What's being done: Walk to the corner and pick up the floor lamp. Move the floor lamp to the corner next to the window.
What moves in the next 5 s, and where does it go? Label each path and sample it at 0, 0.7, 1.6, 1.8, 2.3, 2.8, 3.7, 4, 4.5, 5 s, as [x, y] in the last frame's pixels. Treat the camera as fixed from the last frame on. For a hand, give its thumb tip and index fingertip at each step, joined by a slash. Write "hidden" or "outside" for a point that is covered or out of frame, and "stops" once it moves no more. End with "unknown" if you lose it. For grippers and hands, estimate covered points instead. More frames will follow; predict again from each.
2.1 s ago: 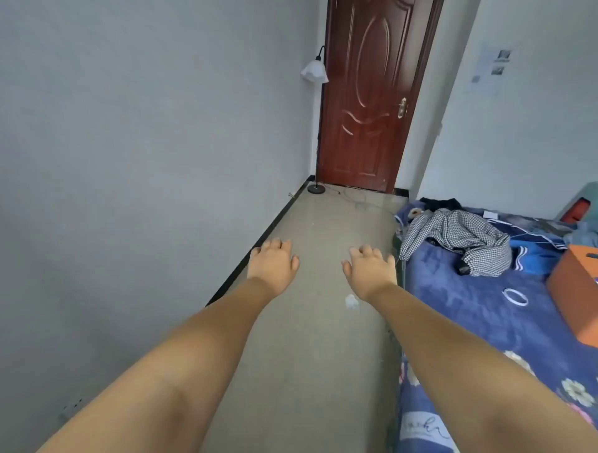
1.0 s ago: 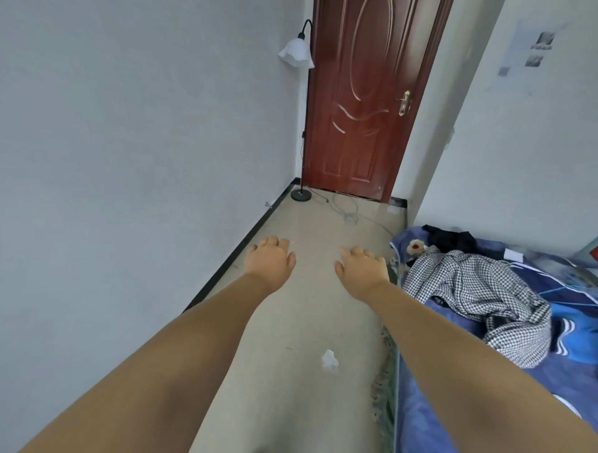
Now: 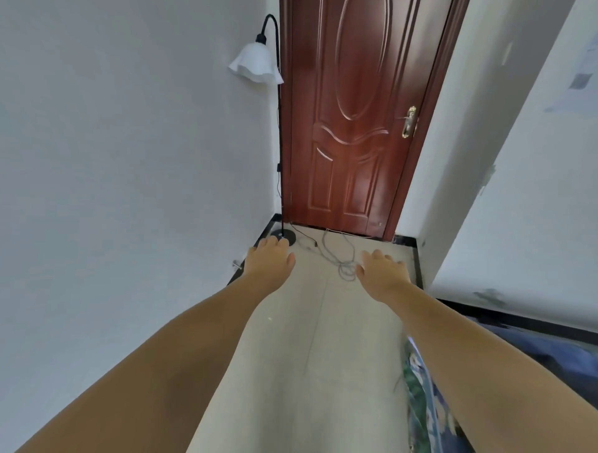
black floor lamp with white shade: [279, 154] [279, 154] [279, 154] [279, 154] [276, 161] [279, 157] [273, 162] [267, 143] [254, 152] [242, 210]
black lamp power cord with switch and plug: hidden [282, 215] [282, 215] [282, 215] [288, 216] [294, 218] [299, 180] [292, 166] [274, 177] [242, 236]
left hand: [289, 252]/[282, 244] [340, 176]/[335, 178] [304, 150]/[299, 154] [292, 154]/[286, 158] [279, 163]/[283, 164] [279, 160]/[285, 161] [281, 147]/[288, 148] [275, 131]/[285, 130] [262, 140]/[277, 139] [246, 192]/[267, 188]
right hand: [359, 264]/[365, 263] [382, 183]/[383, 183] [324, 155]/[324, 156] [313, 156]/[313, 158] [295, 185]/[292, 186] [296, 212]/[296, 215] [283, 187]/[287, 188] [283, 174]/[286, 177] [277, 191]/[281, 188] [262, 256]/[260, 249]

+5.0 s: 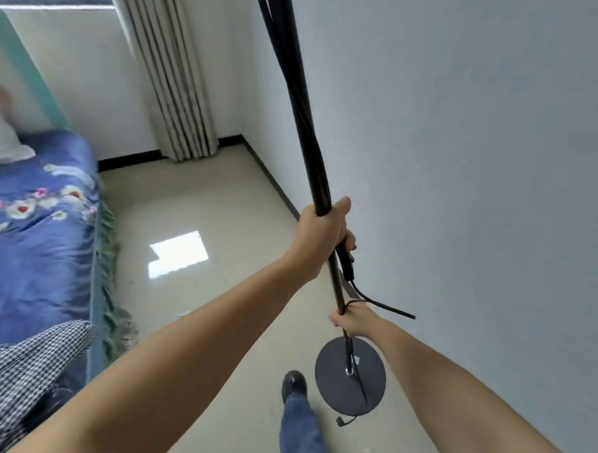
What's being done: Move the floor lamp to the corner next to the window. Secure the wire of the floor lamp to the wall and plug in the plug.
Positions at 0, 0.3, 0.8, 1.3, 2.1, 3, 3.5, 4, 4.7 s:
black floor lamp with white shade: [321, 201] [235, 120] [161, 59] [172, 25] [197, 35] [226, 78] [225, 84] stops
black lamp power cord with switch and plug: [383, 307] [296, 196] [214, 117] [206, 71] [213, 60] [236, 98] [248, 103] [244, 106] [252, 102]
left hand: [348, 210]/[331, 228] [254, 120]/[242, 128] [173, 57]/[163, 59] [181, 27]/[172, 27] [201, 30]/[194, 31] [232, 69]/[227, 71] [232, 85]/[227, 77] [249, 102]/[248, 104] [253, 102]/[253, 107]
right hand: [336, 319]/[348, 320] [267, 228]/[273, 232] [201, 153]/[205, 161] [196, 103]/[199, 106] [207, 87]/[208, 88] [229, 110]/[230, 114] [242, 113]/[239, 114] [243, 114]/[242, 117] [256, 101]/[257, 105]

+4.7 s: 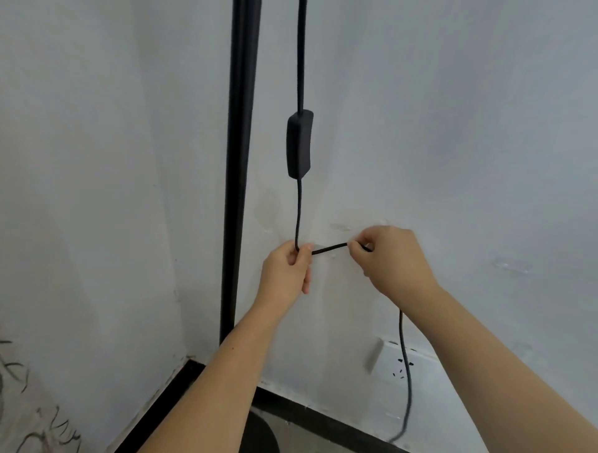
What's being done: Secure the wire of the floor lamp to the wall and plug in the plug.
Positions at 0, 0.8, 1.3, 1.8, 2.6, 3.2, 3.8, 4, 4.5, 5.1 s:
black lamp power cord with switch and plug: [329, 248] [363, 278] [407, 256] [403, 258] [414, 255] [436, 257] [447, 256] [450, 254] [443, 246] [447, 233]
left hand: [307, 244]/[308, 261] [310, 240]/[318, 260] [308, 235]/[316, 262] [308, 240]/[320, 265] [310, 238]/[320, 265] [328, 269]/[336, 293] [545, 322]/[534, 354] [537, 325]/[532, 356] [410, 449]/outside [372, 423]/[377, 443]
right hand: [359, 240]/[364, 253] [392, 338]/[402, 352] [516, 265]/[532, 292] [517, 260]/[547, 291] [534, 314]/[502, 326] [523, 364]/[511, 391] [524, 390]/[509, 403] [491, 384]/[475, 397] [450, 395]/[441, 403] [416, 415]/[415, 429]

